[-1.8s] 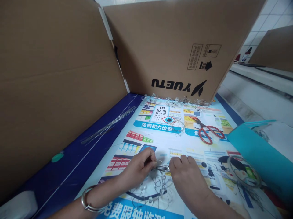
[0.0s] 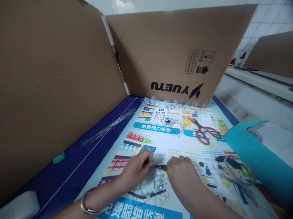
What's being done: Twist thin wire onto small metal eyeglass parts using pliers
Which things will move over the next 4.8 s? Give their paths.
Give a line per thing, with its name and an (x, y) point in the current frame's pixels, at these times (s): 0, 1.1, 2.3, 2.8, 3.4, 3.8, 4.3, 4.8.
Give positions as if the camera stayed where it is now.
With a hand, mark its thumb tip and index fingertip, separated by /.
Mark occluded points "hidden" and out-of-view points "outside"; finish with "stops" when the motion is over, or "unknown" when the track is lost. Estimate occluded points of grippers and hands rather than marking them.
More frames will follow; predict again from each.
yellow-handled needle-nose pliers: (164, 167) (166, 168) (171, 164) (174, 171) (167, 181) (163, 163) (173, 163) (172, 156)
thin wire strand with small metal parts: (155, 184) (155, 183) (151, 181) (149, 182) (147, 187) (147, 179) (154, 177) (157, 168)
left hand: (151, 161)/(151, 164) (150, 161)/(148, 163) (147, 160)/(148, 160) (146, 159)/(148, 159) (148, 163)/(152, 163) (146, 161)/(150, 163) (152, 150)/(154, 151) (154, 144)/(156, 145)
right hand: (175, 168)/(173, 169) (177, 167)/(174, 166) (179, 165)/(178, 167) (177, 177)/(179, 176) (168, 187)/(175, 186) (165, 168)/(172, 167) (175, 168)/(181, 165) (173, 159)/(178, 157)

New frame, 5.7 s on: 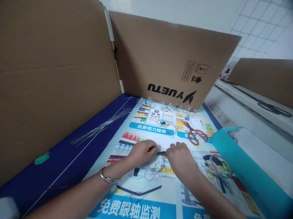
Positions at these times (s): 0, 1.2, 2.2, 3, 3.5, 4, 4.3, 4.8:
yellow-handled needle-nose pliers: (164, 153) (164, 153) (161, 151) (162, 150) (163, 150) (164, 147) stops
thin wire strand with small metal parts: (155, 168) (156, 166) (154, 165) (155, 164) (156, 164) (157, 163) stops
left hand: (155, 148)/(156, 150) (155, 147)/(157, 149) (152, 142)/(153, 145) (151, 141)/(153, 145) (153, 141)/(153, 146) (153, 140)/(154, 143) stops
right hand: (169, 154)/(170, 157) (168, 154)/(170, 155) (164, 154)/(167, 153) (164, 154)/(167, 153) (164, 153)/(168, 154) (166, 150)/(168, 150) stops

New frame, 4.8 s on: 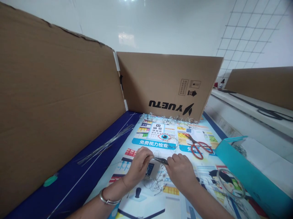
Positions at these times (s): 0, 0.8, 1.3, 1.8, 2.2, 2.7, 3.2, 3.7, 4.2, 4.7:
left hand: (151, 156)/(153, 159) (152, 157)/(154, 159) (151, 155)/(153, 158) (151, 158)/(153, 161) (153, 159)/(155, 162) (152, 156)/(153, 159) (152, 156)/(153, 159) (153, 157)/(156, 160) (156, 162)/(158, 166) (154, 156)/(155, 160)
right hand: (167, 165)/(169, 163) (168, 166)/(170, 165) (167, 165)/(170, 164) (167, 166)/(170, 165) (169, 167)/(170, 168) (169, 166)/(171, 166) (167, 165)/(170, 165) (168, 166)/(171, 166) (174, 169)/(172, 169) (168, 166)/(171, 166)

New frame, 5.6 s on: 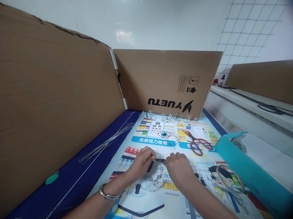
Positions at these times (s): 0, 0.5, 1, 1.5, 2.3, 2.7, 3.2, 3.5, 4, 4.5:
yellow-handled needle-nose pliers: (163, 161) (166, 161) (164, 162) (165, 160) (170, 149) (172, 144) (193, 98) (239, 84) (253, 107) (274, 124)
thin wire strand with small metal parts: (157, 178) (156, 178) (157, 178) (157, 177) (156, 172) (153, 177) stops
left hand: (154, 155)/(155, 160) (152, 152)/(154, 156) (154, 156)/(154, 160) (153, 155)/(153, 159) (144, 154)/(145, 157) (128, 182)/(126, 187) outside unknown
right hand: (168, 163)/(170, 164) (168, 163)/(171, 163) (168, 164)/(170, 165) (167, 163)/(171, 163) (169, 152)/(171, 157) (172, 146)/(170, 150) (195, 92)/(185, 101) (253, 67)/(220, 82) (272, 92)/(240, 106) (280, 115)/(257, 126)

